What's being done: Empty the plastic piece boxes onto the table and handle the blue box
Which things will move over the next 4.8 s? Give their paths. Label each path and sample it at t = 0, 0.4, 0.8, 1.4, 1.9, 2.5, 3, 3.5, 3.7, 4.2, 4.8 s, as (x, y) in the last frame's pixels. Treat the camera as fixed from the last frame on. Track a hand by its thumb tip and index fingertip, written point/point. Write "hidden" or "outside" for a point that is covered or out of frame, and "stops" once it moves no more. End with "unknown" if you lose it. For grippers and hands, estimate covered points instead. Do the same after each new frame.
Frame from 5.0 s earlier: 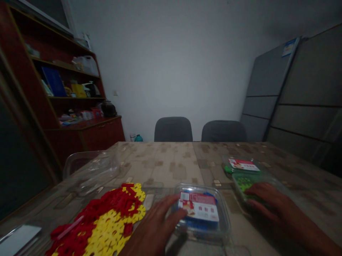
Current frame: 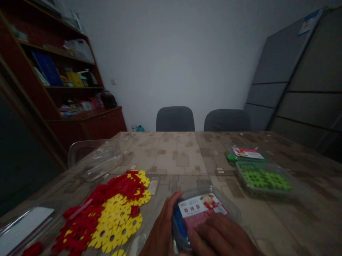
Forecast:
clear labeled box of blue pieces: (203, 217) (191, 208) (194, 210) (197, 196) (196, 197) (196, 198) (196, 197) stops
left hand: (187, 247)/(180, 195) (187, 230)/(184, 197) (186, 229)/(184, 205) (173, 214)/(179, 191) (177, 221)/(184, 212) (176, 216)/(184, 206) (194, 211)/(200, 204) (193, 207)/(198, 201) (194, 204)/(199, 199) (196, 201)/(198, 198) (196, 212)/(201, 204)

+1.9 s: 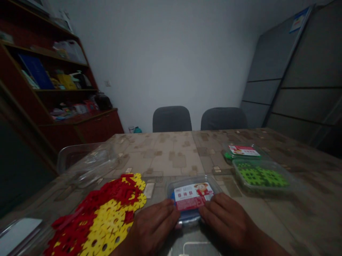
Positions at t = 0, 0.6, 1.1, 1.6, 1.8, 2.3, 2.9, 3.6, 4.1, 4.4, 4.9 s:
clear labeled box of blue pieces: (192, 199) (192, 200) (193, 199) (193, 197) (193, 197) (193, 197) (191, 198) (192, 194) (193, 194) (197, 195) (196, 193)
left hand: (173, 225)/(180, 215) (171, 221)/(180, 209) (190, 214)/(196, 207) (189, 210)/(194, 203) (189, 207)/(195, 201) (191, 203)/(194, 200) (192, 215)/(197, 207) (202, 216)/(206, 210) (208, 217)/(211, 213) (186, 201)/(189, 190) (189, 203)/(191, 196)
right hand: (206, 219)/(200, 216) (215, 217)/(207, 209) (211, 212)/(205, 207) (210, 207)/(204, 204) (209, 205)/(204, 203) (210, 202)/(203, 196) (224, 217)/(210, 204) (216, 217)/(209, 213) (212, 221)/(211, 215) (220, 210)/(214, 204) (216, 207)/(213, 204)

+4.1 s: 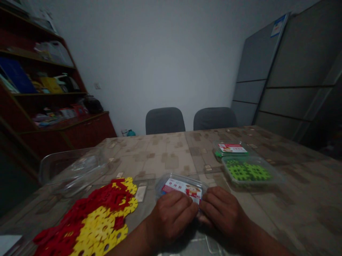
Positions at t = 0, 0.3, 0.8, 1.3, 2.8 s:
clear labeled box of blue pieces: (182, 194) (186, 195) (186, 192) (191, 185) (217, 177)
left hand: (195, 215)/(199, 211) (175, 201)/(178, 190) (178, 204)/(181, 196) (174, 197)/(181, 186) (206, 193)/(212, 176)
right hand: (200, 218)/(200, 213) (207, 207)/(203, 202) (204, 204)/(202, 202) (209, 198)/(208, 198) unknown

